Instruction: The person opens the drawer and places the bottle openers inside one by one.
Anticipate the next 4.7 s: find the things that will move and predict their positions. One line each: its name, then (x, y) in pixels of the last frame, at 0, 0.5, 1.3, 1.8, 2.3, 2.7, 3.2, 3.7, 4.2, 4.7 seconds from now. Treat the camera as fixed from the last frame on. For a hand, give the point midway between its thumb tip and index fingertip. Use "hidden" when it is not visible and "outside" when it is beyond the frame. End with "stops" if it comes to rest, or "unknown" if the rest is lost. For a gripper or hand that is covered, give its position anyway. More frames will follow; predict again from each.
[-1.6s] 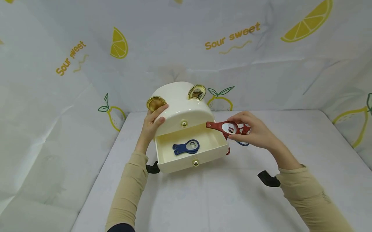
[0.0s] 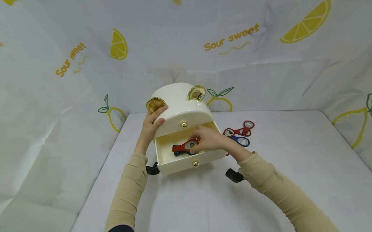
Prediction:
right hand: (194, 147) (194, 146) (200, 140) (224, 128) (241, 131) (246, 134) (248, 140) (249, 142) (250, 144) (252, 141)

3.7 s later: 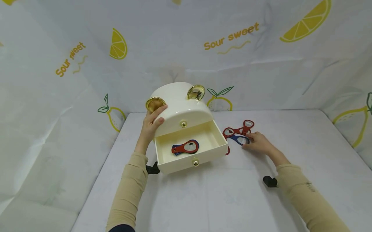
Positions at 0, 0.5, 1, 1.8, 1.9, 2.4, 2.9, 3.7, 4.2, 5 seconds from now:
blue bottle opener: (239, 139) (240, 140) (241, 138) (238, 124) (234, 124) (212, 126) (191, 134) (185, 144) stops
right hand: (249, 141) (250, 143) (252, 140) (250, 128) (247, 128) (226, 129) (203, 135) (194, 143) (195, 143) (198, 140)

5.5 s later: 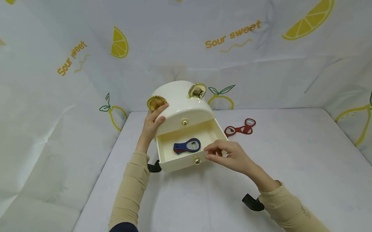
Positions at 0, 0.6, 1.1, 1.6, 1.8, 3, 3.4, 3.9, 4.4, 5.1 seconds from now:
wide cream drawer with gold knob: (193, 148) (193, 147) (191, 144) (188, 137) (186, 134) stops
left hand: (170, 110) (170, 110) (170, 110) (171, 110) (171, 110) (172, 112) (174, 119) stops
right hand: (211, 156) (203, 165) (200, 160) (194, 146) (192, 142) (193, 149) stops

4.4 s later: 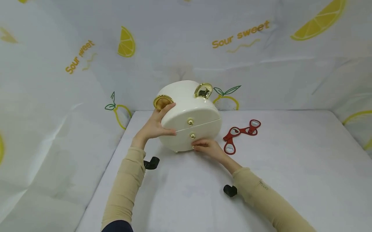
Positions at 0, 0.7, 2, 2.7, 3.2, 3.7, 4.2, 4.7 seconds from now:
curved cream drawer with gold knob: (192, 146) (193, 145) (198, 154) stops
right hand: (197, 148) (197, 149) (206, 169) (207, 170) (219, 165) (238, 135) (241, 129) (240, 132)

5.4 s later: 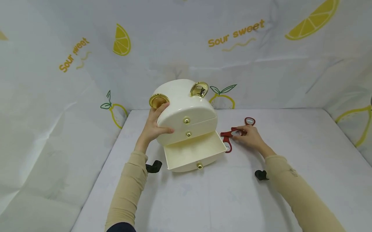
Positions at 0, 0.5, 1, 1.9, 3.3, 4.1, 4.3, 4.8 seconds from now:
red bottle opener: (232, 133) (235, 131) (224, 131) (193, 151) (193, 154) stops
right hand: (239, 133) (242, 132) (231, 131) (200, 152) (206, 145) (234, 134) (233, 137) (241, 146)

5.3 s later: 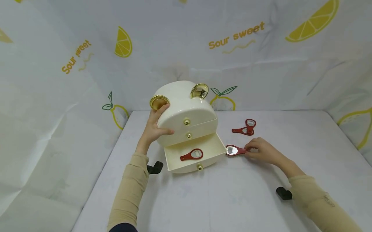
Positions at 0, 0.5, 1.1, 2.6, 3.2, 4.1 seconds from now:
red bottle opener: (237, 151) (236, 140) (201, 142) (192, 159) stops
right hand: (250, 153) (251, 144) (216, 144) (204, 154) (223, 139) (255, 127)

